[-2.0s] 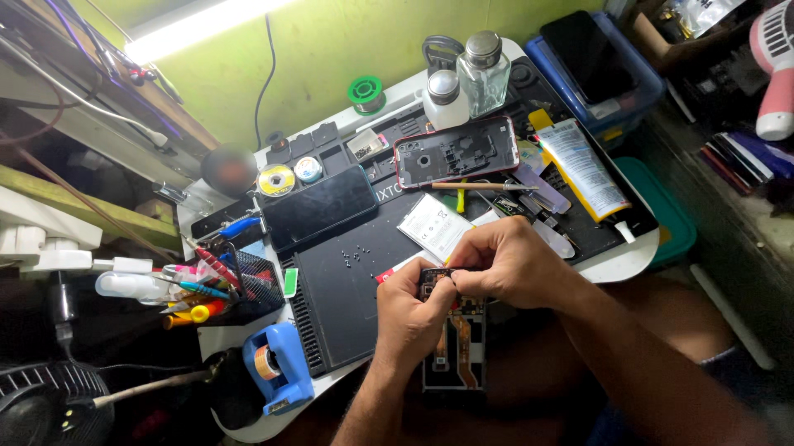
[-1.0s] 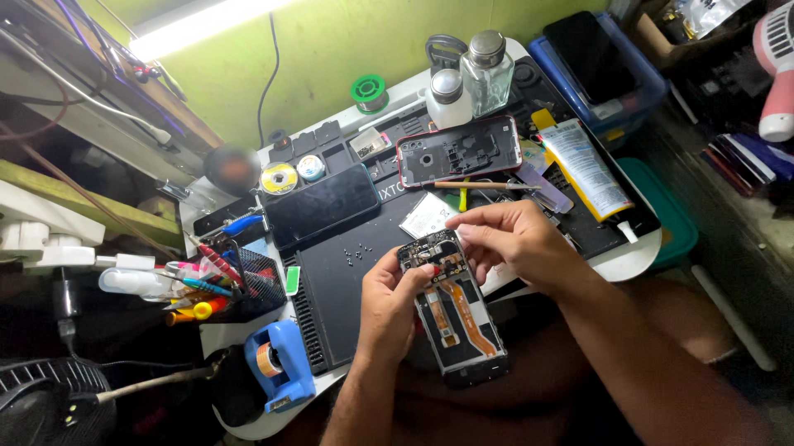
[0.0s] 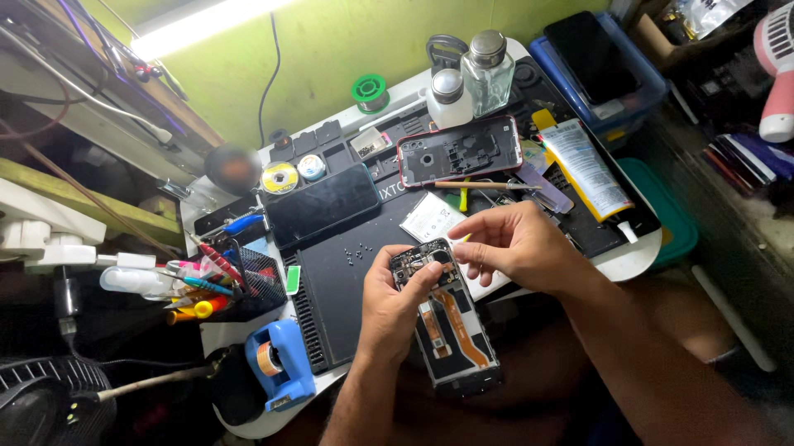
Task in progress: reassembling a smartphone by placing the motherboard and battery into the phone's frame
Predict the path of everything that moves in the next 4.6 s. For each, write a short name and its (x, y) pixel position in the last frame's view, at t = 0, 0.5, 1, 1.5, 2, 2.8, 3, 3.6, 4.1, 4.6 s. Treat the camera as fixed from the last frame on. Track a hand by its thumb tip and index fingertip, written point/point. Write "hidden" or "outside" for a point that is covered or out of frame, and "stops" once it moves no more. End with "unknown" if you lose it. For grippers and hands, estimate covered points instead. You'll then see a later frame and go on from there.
left hand: (440, 265)/(424, 256) (438, 264)/(424, 254) (440, 265)/(437, 251) (436, 266)/(440, 254) (462, 286)/(437, 258) (448, 266)/(424, 250) (446, 265)/(424, 250) (432, 260)/(424, 245) (439, 270)/(440, 252) (445, 273)/(444, 251)
right hand: (456, 251)/(448, 240) (457, 247)/(451, 239) (454, 249)/(451, 242) (444, 246)/(440, 245) (443, 244)/(440, 242) (478, 304)/(436, 250) (478, 303)/(437, 249) (475, 301)/(437, 250) (472, 288)/(440, 242) (468, 283)/(441, 237)

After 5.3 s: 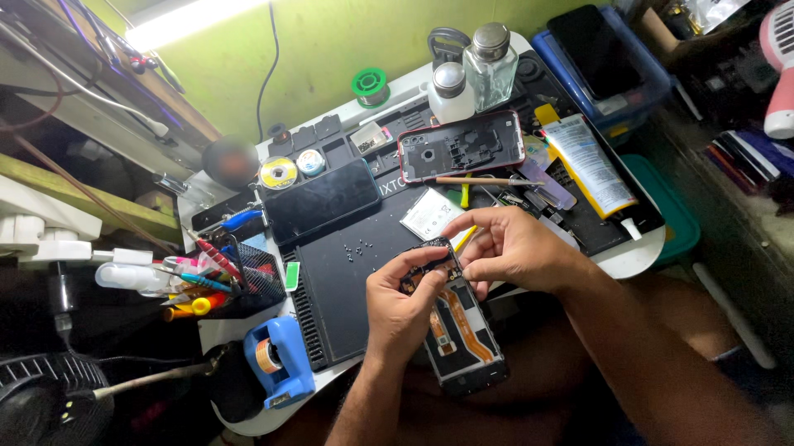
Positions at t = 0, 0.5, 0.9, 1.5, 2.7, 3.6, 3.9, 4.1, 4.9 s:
right hand: (466, 278)/(440, 238) (465, 272)/(442, 239) (462, 271)/(442, 241) (468, 274)/(445, 245) (465, 269)/(452, 251) stops

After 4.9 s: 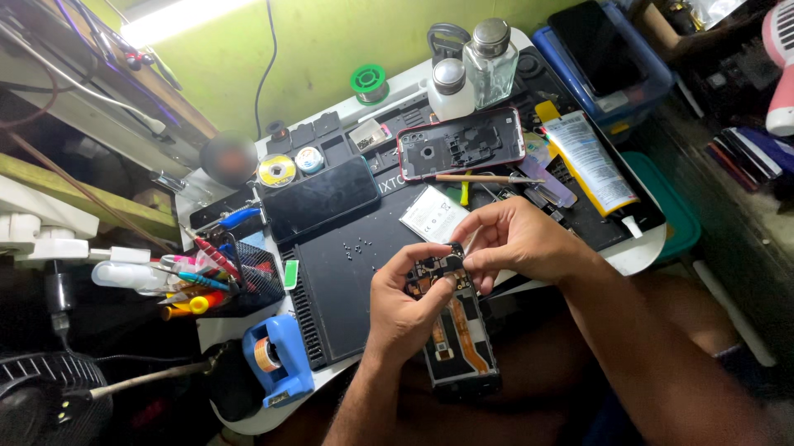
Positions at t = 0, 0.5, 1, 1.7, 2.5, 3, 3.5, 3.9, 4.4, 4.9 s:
left hand: (450, 281)/(447, 253) (450, 282)/(447, 253) (453, 287)/(453, 256) (454, 281)/(438, 238) (447, 267)/(435, 254) stops
right hand: (465, 268)/(451, 248) (464, 270)/(450, 250) (470, 271)/(452, 253) (475, 272)/(457, 257) (459, 258)/(452, 257) (455, 262)/(450, 259) stops

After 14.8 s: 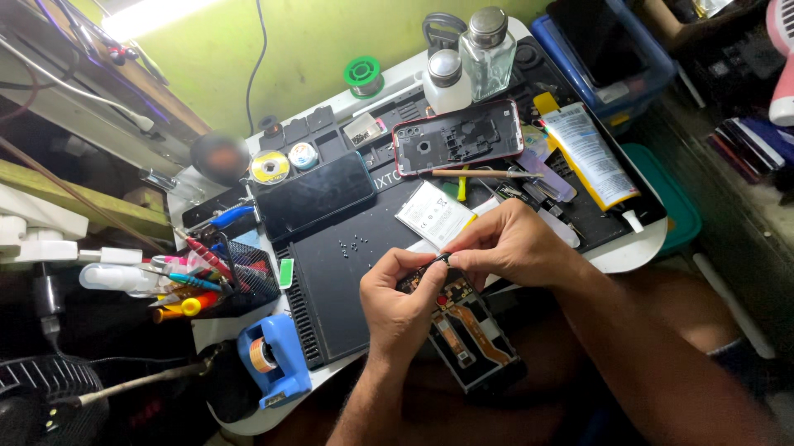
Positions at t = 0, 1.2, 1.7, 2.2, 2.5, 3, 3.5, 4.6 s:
left hand: (442, 262)/(433, 258) (447, 266)/(433, 262) (441, 263)/(433, 258) (442, 264)/(434, 258) (443, 265)/(434, 260) (443, 267)/(434, 262) (442, 265)/(434, 261) (431, 250)/(434, 246)
right hand: (450, 263)/(444, 253) (451, 267)/(443, 259) (451, 265)/(444, 256) (451, 264)/(444, 255) (451, 263)/(444, 254) (451, 265)/(444, 256) (452, 263)/(445, 254) (448, 245)/(442, 242)

